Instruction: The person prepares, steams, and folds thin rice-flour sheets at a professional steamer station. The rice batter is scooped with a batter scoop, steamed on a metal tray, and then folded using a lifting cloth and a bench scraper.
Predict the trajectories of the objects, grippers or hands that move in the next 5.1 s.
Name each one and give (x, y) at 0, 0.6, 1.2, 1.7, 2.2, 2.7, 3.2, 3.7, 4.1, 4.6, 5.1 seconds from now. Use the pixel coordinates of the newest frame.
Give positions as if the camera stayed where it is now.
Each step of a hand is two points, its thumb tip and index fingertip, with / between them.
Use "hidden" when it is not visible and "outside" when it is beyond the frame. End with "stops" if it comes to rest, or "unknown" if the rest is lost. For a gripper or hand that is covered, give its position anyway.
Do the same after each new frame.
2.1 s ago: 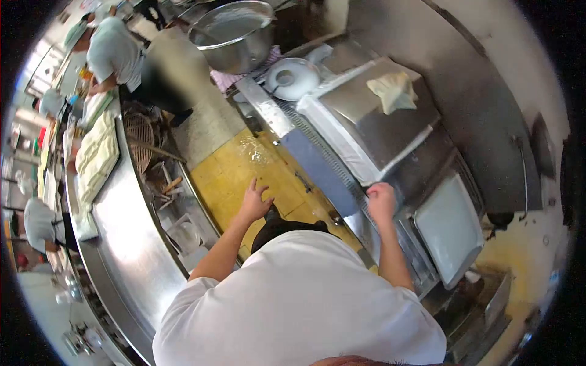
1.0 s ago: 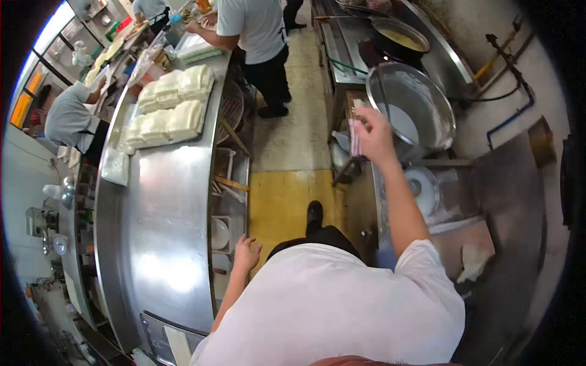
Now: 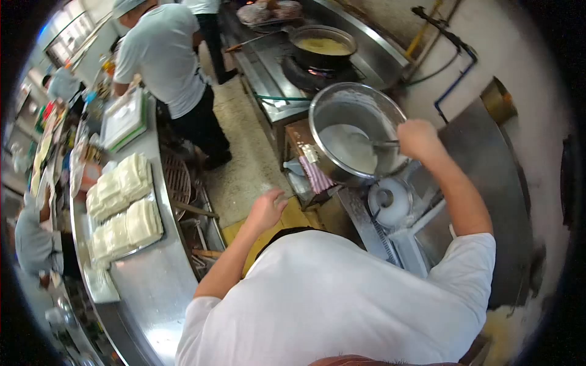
long-handled metal ladle: (375, 143) (353, 155) (363, 161) (383, 163) (384, 159) (379, 158) (372, 155) (375, 153) (367, 151) (373, 153) (396, 160)
left hand: (285, 203)/(282, 192) (338, 165)/(338, 158) stops
right hand: (409, 143)/(408, 139) (378, 185)/(380, 184) (399, 181)/(401, 181) (422, 179)/(422, 177) (418, 177)/(417, 177) (407, 180)/(407, 176) (406, 178)/(406, 175) (406, 178)/(406, 178) (399, 180)/(398, 179) (403, 179)/(400, 177) (412, 180)/(410, 176)

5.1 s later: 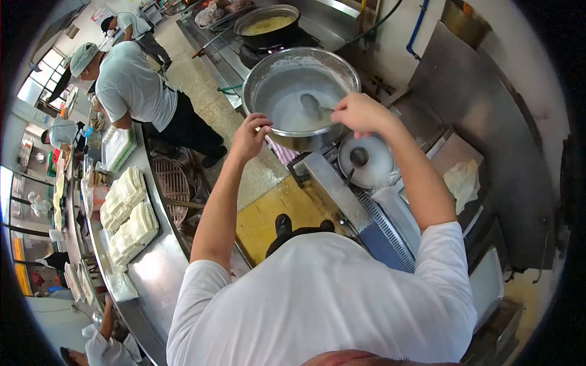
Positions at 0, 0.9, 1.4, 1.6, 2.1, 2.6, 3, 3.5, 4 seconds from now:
long-handled metal ladle: (320, 109) (278, 131) stops
peaked steel steamer lid: (451, 176) (451, 176) (451, 176) (451, 176) (451, 176) (455, 201) (453, 198) (492, 203) (350, 299)
stained cream towel: (462, 183) (462, 183) (462, 183) (462, 183) (462, 183) (458, 181) (461, 180) (515, 186) (397, 302)
left hand: (269, 128)/(270, 124) (269, 125)/(269, 118) (334, 225)/(337, 212) (360, 250)/(364, 239) (392, 269)/(396, 262) (356, 273)/(355, 265) (326, 273)/(323, 265) (289, 272)/(286, 263) (228, 295)/(224, 287)
right hand: (341, 125)/(345, 122) (362, 272)/(373, 258) (447, 274)/(452, 270) (466, 282)/(468, 279) (474, 273)/(472, 274) (466, 177)/(471, 178) (469, 182)/(471, 185) (521, 196)/(521, 201) (412, 328)/(455, 303)

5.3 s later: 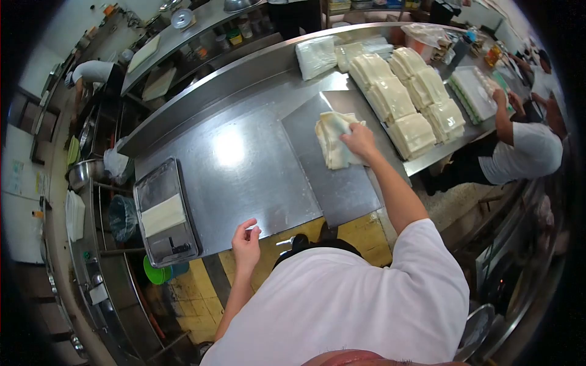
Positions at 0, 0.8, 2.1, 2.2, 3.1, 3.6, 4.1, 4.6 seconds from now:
left hand: (255, 228)/(254, 221) (299, 212)/(302, 205) (284, 355)/(288, 354) (275, 363)/(281, 364) (285, 364)/(292, 365) (285, 364)/(292, 365) outside outside
right hand: (343, 137)/(350, 133) (403, 231)/(404, 231) (273, 363)/(281, 365) outside outside outside outside outside

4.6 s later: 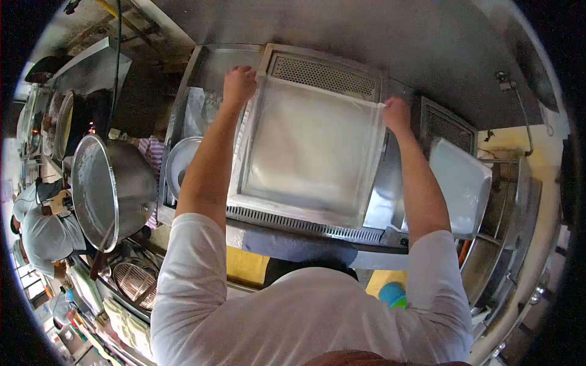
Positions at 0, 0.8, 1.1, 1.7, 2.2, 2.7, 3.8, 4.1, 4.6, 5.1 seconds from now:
white steaming cloth: (309, 148) (305, 206) (299, 289) outside outside outside (249, 363) (249, 359) stops
left hand: (250, 73)/(247, 69) (185, 192)/(179, 193) (184, 323)/(183, 325) outside outside outside outside outside outside outside
right hand: (385, 106)/(385, 104) (437, 191)/(439, 189) (418, 309)/(420, 311) outside outside outside outside outside outside outside

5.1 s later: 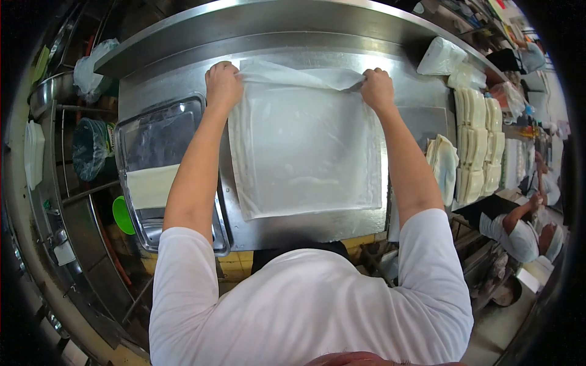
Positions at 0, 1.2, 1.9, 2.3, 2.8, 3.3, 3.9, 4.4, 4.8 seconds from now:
white steaming cloth: (307, 145) (304, 157) (297, 163) (311, 168) (319, 201) stops
left hand: (240, 76)/(235, 69) (244, 154)/(246, 138) (240, 135)/(237, 132) (238, 170)/(235, 169) (260, 253)/(256, 247) (233, 123)/(233, 118) (251, 96)/(246, 90) (261, 105)/(254, 99) (253, 94)/(254, 88)
right hand: (368, 82)/(366, 74) (257, 126)/(252, 105) (273, 138)/(276, 99) (370, 154)/(369, 150) (367, 249)/(368, 239) (390, 277)/(394, 271) (321, 310)/(324, 309) (319, 315)/(319, 315) (322, 314)/(324, 313)

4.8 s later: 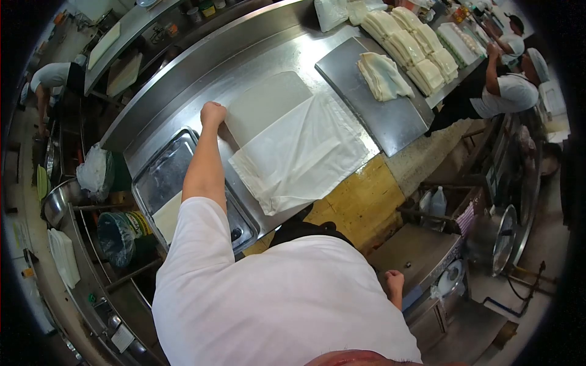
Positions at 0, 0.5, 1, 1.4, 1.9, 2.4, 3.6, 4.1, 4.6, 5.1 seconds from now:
left hand: (219, 109)/(219, 107) (220, 110)/(206, 107) (290, 120)/(286, 111) (375, 286)/(383, 282) (335, 363)/(340, 364) outside outside outside outside outside
right hand: (387, 273)/(388, 272) (384, 277)/(384, 276) (372, 286)/(374, 285) (345, 334)/(349, 332) outside outside outside outside outside outside

